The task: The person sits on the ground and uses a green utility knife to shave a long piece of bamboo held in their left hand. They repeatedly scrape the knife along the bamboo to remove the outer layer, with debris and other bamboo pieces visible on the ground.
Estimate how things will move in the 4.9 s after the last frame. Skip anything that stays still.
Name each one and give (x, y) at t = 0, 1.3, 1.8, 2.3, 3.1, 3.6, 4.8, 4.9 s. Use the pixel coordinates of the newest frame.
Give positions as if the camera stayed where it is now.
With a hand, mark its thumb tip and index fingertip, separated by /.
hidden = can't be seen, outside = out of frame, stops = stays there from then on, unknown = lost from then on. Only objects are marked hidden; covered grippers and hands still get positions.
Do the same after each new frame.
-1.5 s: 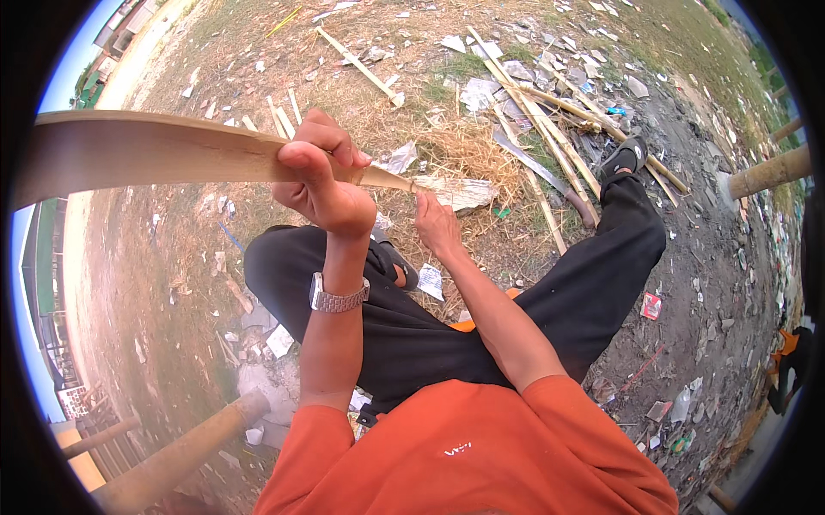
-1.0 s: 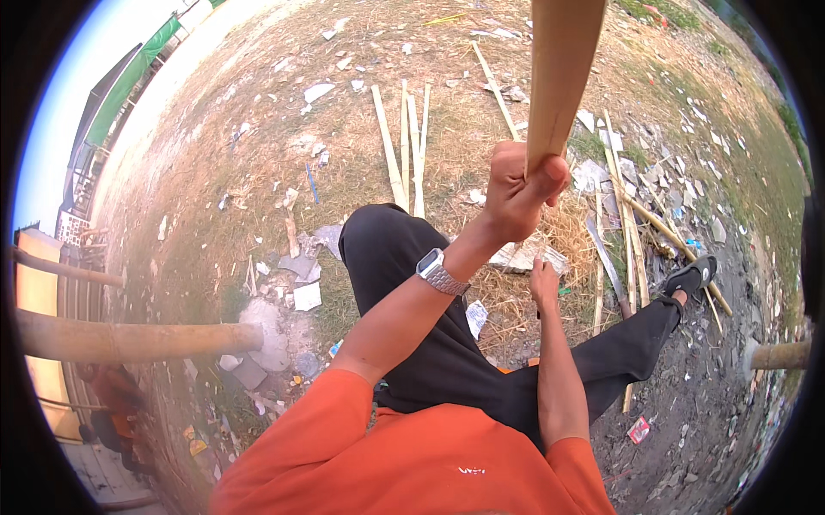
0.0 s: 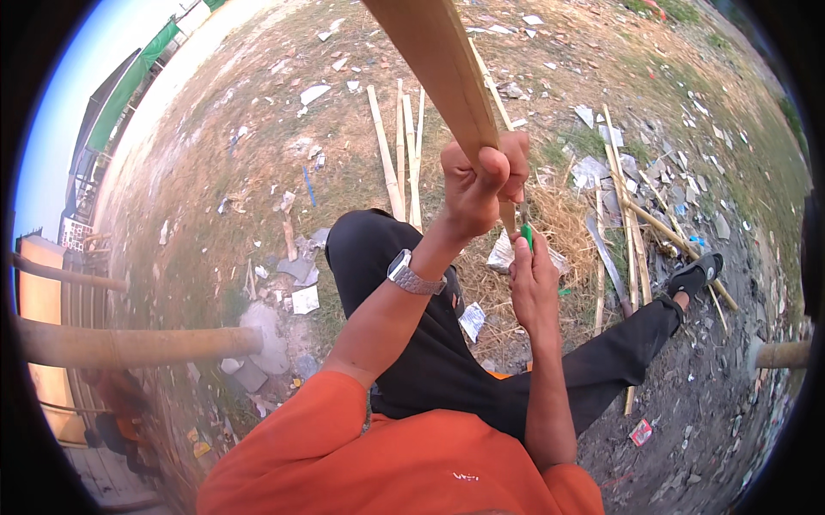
long split bamboo strip: (474, 126) (490, 126) (502, 116) (515, 124) (495, 113) (450, 117) stops
left hand: (483, 164)/(507, 192) (494, 169)/(515, 196) (501, 170)/(516, 195) (508, 171)/(521, 199) (495, 153)/(517, 187) (473, 143)/(500, 182) (472, 127)/(500, 174) (472, 126)/(499, 172)
right hand: (524, 241)/(518, 242) (520, 248)/(521, 245) (518, 240)/(516, 241) (521, 236)/(518, 240) (522, 245)/(521, 249) (508, 236)/(511, 238) (507, 251)/(511, 250) (507, 250)/(512, 250)

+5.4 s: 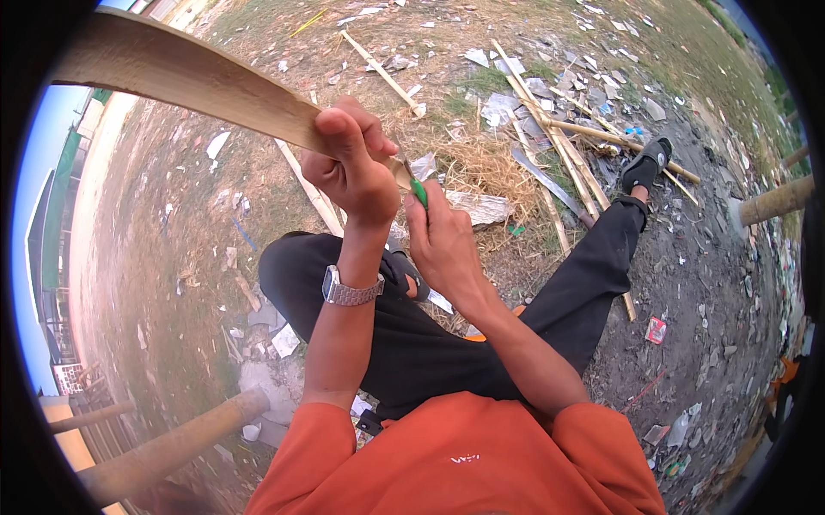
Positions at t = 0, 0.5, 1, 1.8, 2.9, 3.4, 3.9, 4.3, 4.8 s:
long split bamboo strip: (294, 120) (303, 125) (293, 125) (290, 120) (285, 123) (297, 128) (286, 137) (267, 117) (311, 125)
green utility knife: (418, 191) (418, 192) (440, 214) (433, 200) (420, 193) (418, 196) (422, 205) (419, 190) (427, 196)
left hand: (317, 118)/(375, 147) (322, 126)/(379, 156) (311, 123)/(374, 155) (311, 118)/(369, 151) (310, 114)/(368, 151) (325, 121)/(379, 156) (305, 122)/(369, 150) (287, 123)/(354, 149) (339, 126)/(393, 152)
right hand: (411, 202)/(416, 197) (410, 204)/(419, 202) (439, 221)/(446, 220) (426, 209)/(435, 210) (412, 211)/(421, 206) (412, 212)/(422, 207) (420, 213)/(429, 213) stops

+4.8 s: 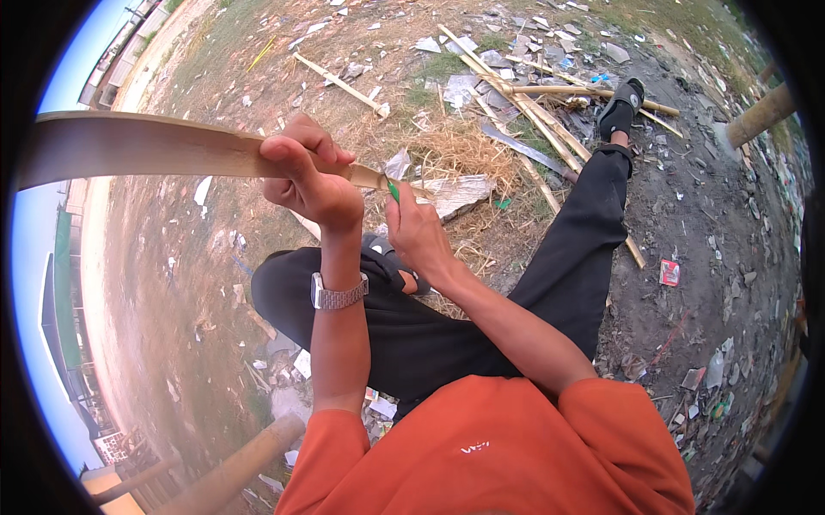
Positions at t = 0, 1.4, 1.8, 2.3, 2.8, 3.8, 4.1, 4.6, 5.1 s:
long split bamboo strip: (245, 154) (221, 157) (230, 155) (229, 153) (230, 159) (223, 146) (215, 155) (233, 134) (227, 151)
green utility knife: (393, 191) (391, 196) (467, 244) (388, 187) (409, 188) (439, 190) (387, 187) (446, 200) (438, 225)
left hand: (263, 149)/(329, 157) (235, 151)/(303, 161) (242, 165)/(309, 173) (240, 150)/(309, 154) (245, 152)/(315, 156) (237, 139)/(304, 154) (232, 146)/(300, 155) (247, 131)/(317, 145) (243, 147)/(308, 156)
right hand: (390, 202)/(398, 200) (389, 209)/(402, 207) (462, 252)/(470, 250) (387, 200)/(398, 196) (467, 233)/(468, 222) (442, 201)/(445, 197) (386, 199)/(396, 199) (450, 209)/(456, 208) (434, 227)/(441, 224)

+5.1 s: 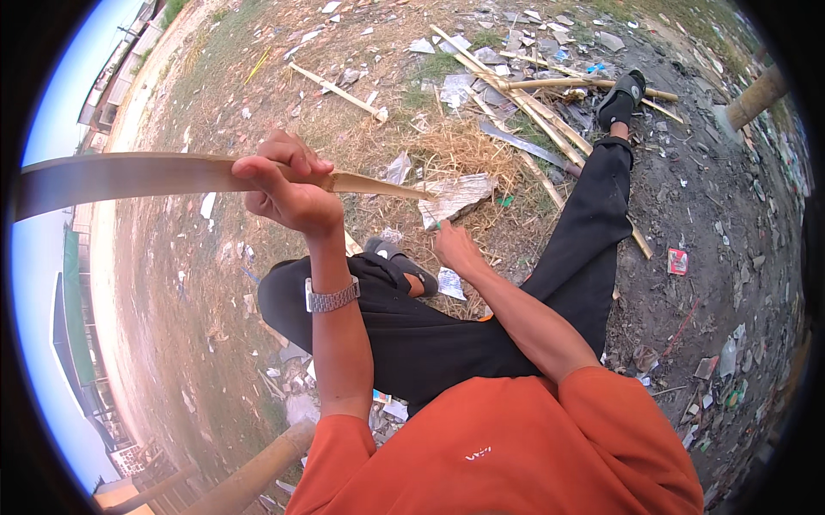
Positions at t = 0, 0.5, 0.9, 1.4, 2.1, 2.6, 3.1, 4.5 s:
long split bamboo strip: (219, 173) (201, 186) (207, 178) (212, 163) (235, 194) (250, 197) (233, 198) (238, 201)
green utility knife: (438, 225) (387, 200) (441, 206) (374, 185) (375, 207) (371, 201) (374, 207) (367, 198)
left hand: (233, 169)/(299, 171) (214, 171)/(275, 176) (218, 171)/(280, 175) (218, 162)/(290, 165) (268, 142)/(283, 187) (310, 145)/(306, 192) (315, 153)/(321, 195) (269, 144)/(281, 196)
right hand: (435, 228)/(442, 225) (391, 209)/(399, 206) (439, 215)/(448, 215) (376, 196)/(382, 195) (375, 222)/(385, 218) (369, 215)/(377, 213) (373, 219)/(378, 209) (365, 213)/(377, 210)

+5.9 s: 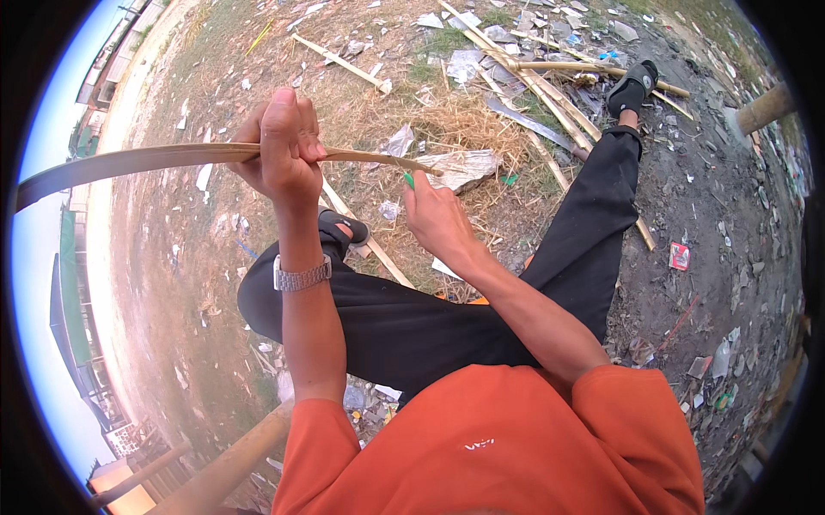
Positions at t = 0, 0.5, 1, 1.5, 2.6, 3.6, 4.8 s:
long split bamboo strip: (232, 152) (220, 161) (216, 153) (213, 166) (216, 168) (225, 168) (195, 162)
green utility knife: (409, 179) (387, 172) (461, 204) (400, 167) (424, 178) (430, 171) (431, 173)
left hand: (280, 97)/(290, 151) (260, 101)/(276, 150) (267, 103)/(281, 155) (240, 106)/(265, 147) (245, 105)/(268, 153) (257, 105)/(276, 158) (226, 108)/(232, 157)
right hand: (408, 198)/(417, 196) (389, 187)/(401, 185) (459, 213)/(465, 211) (399, 177)/(406, 176) (427, 186)/(434, 185) (439, 184)/(439, 182) (428, 176)/(431, 183)

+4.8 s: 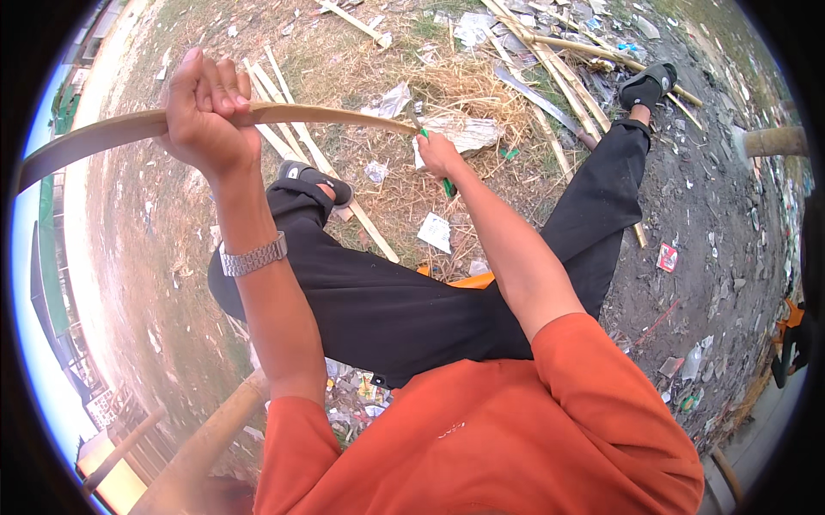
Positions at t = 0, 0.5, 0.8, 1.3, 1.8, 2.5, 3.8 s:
long split bamboo strip: (152, 124) (167, 142) (173, 137) (186, 141) (186, 143) (186, 135) (169, 139)
green utility knife: (425, 135) (375, 146) (380, 144) (408, 151) (382, 146) (405, 147) (430, 157)
left hand: (195, 52)/(198, 114) (220, 77)/(221, 141) (227, 63)/(236, 125) (233, 58)/(255, 113) (232, 56)/(256, 112) (232, 51)/(253, 112) (217, 56)/(236, 113)
right hand: (422, 138)/(424, 146) (375, 163)/(388, 160) (387, 161)/(397, 160) (398, 160)/(405, 161) (385, 158)/(395, 153) (401, 158)/(410, 158) (427, 176)/(436, 176)

